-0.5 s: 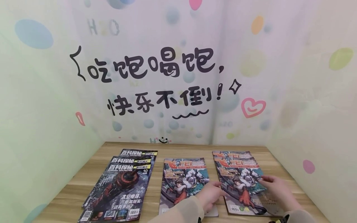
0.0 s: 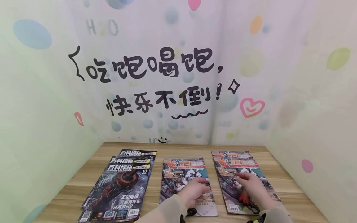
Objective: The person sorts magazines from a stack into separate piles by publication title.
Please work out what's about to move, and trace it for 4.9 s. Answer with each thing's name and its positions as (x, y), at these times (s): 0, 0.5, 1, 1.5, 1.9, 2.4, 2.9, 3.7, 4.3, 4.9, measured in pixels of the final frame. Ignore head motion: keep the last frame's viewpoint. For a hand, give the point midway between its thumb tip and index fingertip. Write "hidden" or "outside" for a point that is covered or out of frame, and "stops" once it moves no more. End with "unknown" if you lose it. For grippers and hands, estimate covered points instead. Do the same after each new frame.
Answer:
left hand: (207, 183) (188, 179) (175, 178) (167, 181) (167, 183) (168, 184) (163, 185) stops
right hand: (235, 175) (219, 176) (211, 179) (209, 182) (208, 183) stops

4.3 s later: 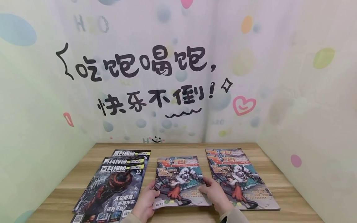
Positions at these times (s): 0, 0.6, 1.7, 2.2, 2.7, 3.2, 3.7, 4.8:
comic magazine with orange title: (180, 181) (181, 184) (181, 184) (182, 183) (185, 182) (196, 181) (213, 182) (240, 187)
left hand: (156, 186) (157, 184) (157, 185) (158, 184) (161, 184) (173, 184) (188, 185) (214, 188)
right hand: (201, 182) (202, 183) (203, 184) (203, 183) (207, 180) (218, 179) (233, 180) (257, 185)

